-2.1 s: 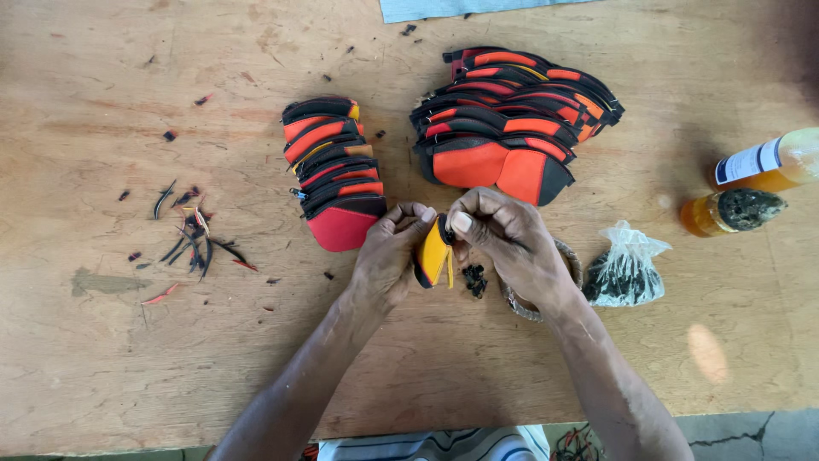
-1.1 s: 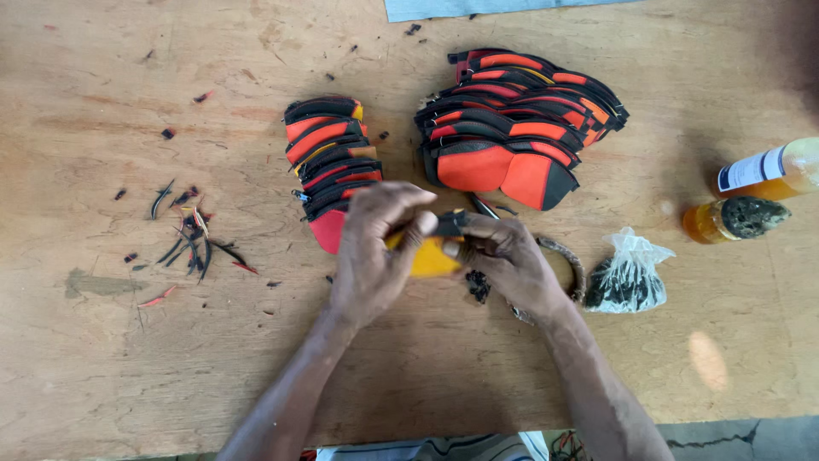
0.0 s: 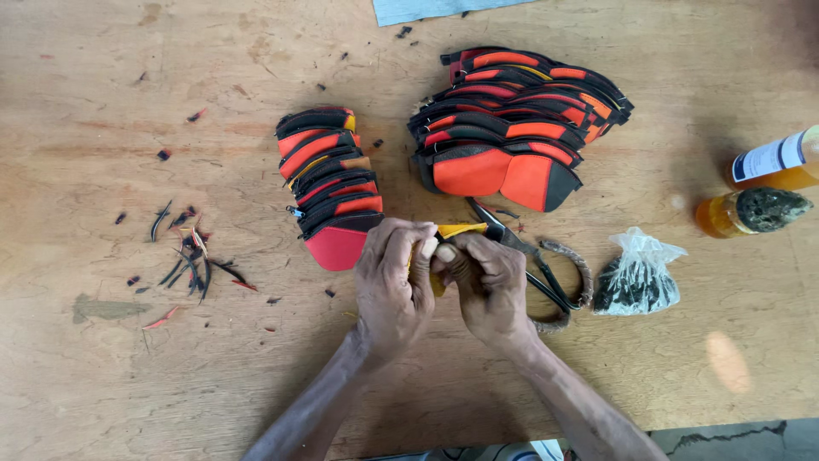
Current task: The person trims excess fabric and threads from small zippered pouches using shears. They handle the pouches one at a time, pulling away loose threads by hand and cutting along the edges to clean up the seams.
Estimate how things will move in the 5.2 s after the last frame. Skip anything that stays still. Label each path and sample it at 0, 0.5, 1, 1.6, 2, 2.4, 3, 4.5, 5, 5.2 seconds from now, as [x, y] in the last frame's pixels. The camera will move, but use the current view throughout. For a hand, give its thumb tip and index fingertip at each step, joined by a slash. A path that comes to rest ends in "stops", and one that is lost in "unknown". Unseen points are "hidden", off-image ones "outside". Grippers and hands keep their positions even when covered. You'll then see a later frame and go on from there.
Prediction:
yellow and black zippered pouch: [443, 252] [438, 258] [449, 247] [464, 252] [464, 254] [460, 267] [442, 272] [440, 265] [438, 269] [444, 266]
left hand: [431, 239]/[427, 232] [423, 225]/[417, 242] [427, 230]/[418, 251] [446, 269]/[458, 240] [451, 265]/[461, 236] [450, 260]/[446, 239] [432, 253]/[431, 245] [433, 270]/[434, 245] [431, 272]/[435, 249] [428, 277]/[438, 253]
right hand: [444, 249]/[439, 261] [440, 256]/[438, 261] [432, 272]/[432, 264] [467, 263]/[456, 242] [464, 257]/[449, 233] [464, 249]/[491, 239] [458, 260]/[473, 250] [458, 268]/[462, 251] [466, 272]/[462, 251] [471, 271]/[472, 257]

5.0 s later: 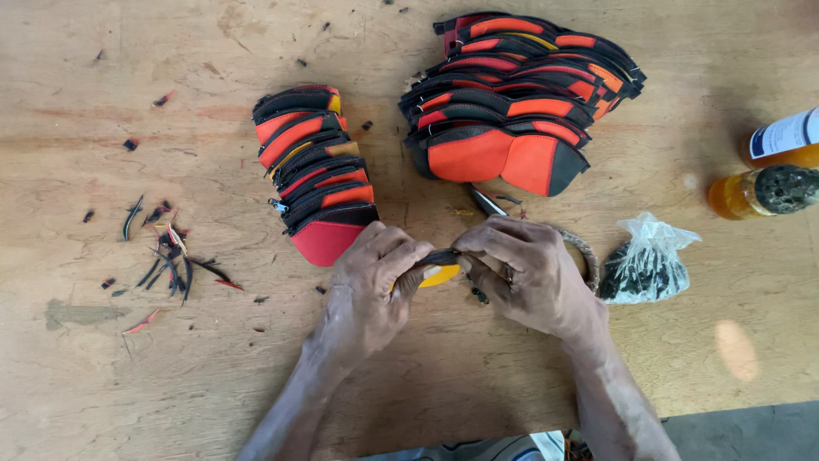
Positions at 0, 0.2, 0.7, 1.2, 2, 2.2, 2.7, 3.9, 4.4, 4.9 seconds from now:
yellow and black zippered pouch: [438, 266] [444, 263] [443, 235] [427, 235] [403, 238] [398, 239] [413, 257] [423, 260] [424, 253] [430, 265]
shears with wrapped handles: [544, 246] [544, 246] [544, 246] [544, 246] [533, 257] [535, 267] [541, 296] [487, 303] [497, 288] [499, 288]
left hand: [430, 269]/[434, 245] [427, 274]/[438, 249] [442, 253]/[432, 228] [438, 248]/[430, 216] [431, 247]/[400, 208] [426, 248]/[404, 208] [435, 265]/[426, 231] [439, 238]/[441, 222] [455, 238]/[441, 210] [452, 243]/[452, 224]
right hand: [468, 269]/[464, 247] [473, 266]/[474, 252] [474, 222]/[462, 209] [442, 269]/[454, 217] [554, 304]/[560, 254] [559, 301]/[559, 279] [548, 338]/[558, 336] [473, 335]/[467, 290] [478, 320]/[481, 302] [482, 320]/[480, 291]

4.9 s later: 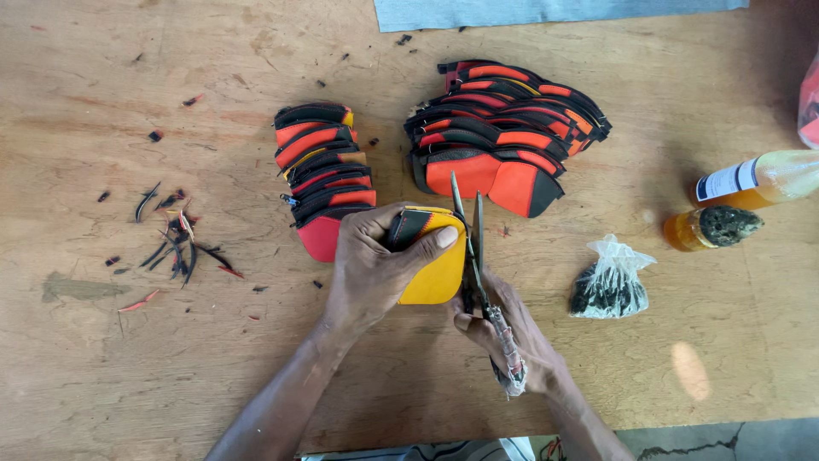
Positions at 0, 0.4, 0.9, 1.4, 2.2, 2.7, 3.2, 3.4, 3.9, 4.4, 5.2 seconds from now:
yellow and black zippered pouch: [427, 255] [429, 255] [428, 257] [426, 257] [413, 261] [406, 263] [412, 272] [413, 273] [413, 270] [408, 247] [421, 280]
shears with wrapped handles: [482, 286] [481, 285] [482, 287] [485, 292] [484, 304] [484, 308] [483, 309] [484, 309] [483, 305] [519, 262] [524, 263]
left hand: [448, 235]/[448, 222] [452, 234]/[448, 228] [452, 234]/[446, 231] [453, 238]/[434, 247] [448, 256]/[435, 247] [439, 259]/[435, 251] [450, 271]/[444, 264] [451, 275]/[438, 267] [449, 269]/[436, 262] [428, 248]/[416, 227] [450, 282]/[441, 240]
right hand: [463, 323]/[462, 298] [461, 319]/[465, 297] [464, 319]/[475, 302] [469, 325]/[480, 310] [477, 330]/[484, 320] [477, 335]/[485, 326] [473, 336]/[483, 322] [481, 338]/[485, 326] [473, 331]/[485, 330] [515, 287]/[539, 265] [456, 246]/[429, 234]

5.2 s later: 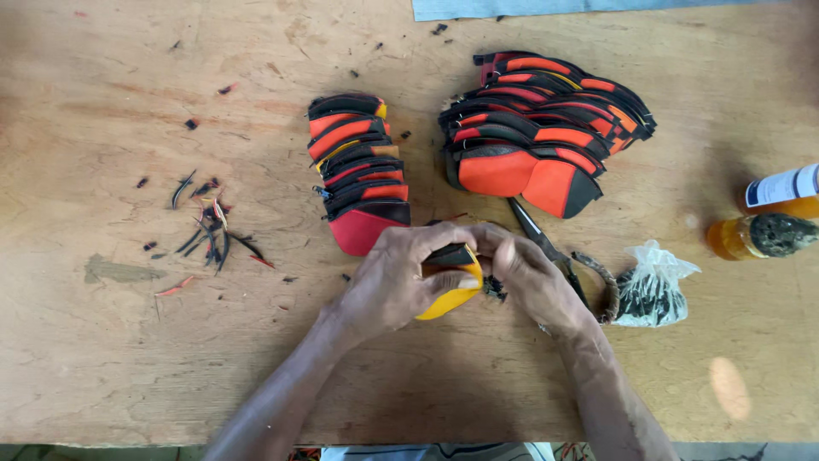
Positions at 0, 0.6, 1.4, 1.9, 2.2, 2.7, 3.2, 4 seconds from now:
yellow and black zippered pouch: [449, 280] [392, 229] [383, 214] [361, 214] stops
orange and black zippered pouch: [526, 178] [526, 178] [526, 178] [522, 182] [521, 196] [463, 257] [468, 245] [463, 245]
black and red fabric strip: hidden [453, 221] [421, 246] [354, 277] stops
left hand: [480, 285]/[473, 241] [421, 256]/[417, 171] [386, 247]/[399, 162] [470, 292]/[485, 256] [478, 288]/[479, 235] [466, 258]/[466, 252] [454, 245]/[456, 223] [430, 233]/[435, 219]
right hand: [486, 247]/[458, 232] [476, 227]/[466, 209] [446, 266]/[418, 251] [533, 206]/[554, 152] [552, 190]/[575, 150] [460, 246]/[464, 230] [473, 234]/[485, 223] [468, 248]/[489, 221]

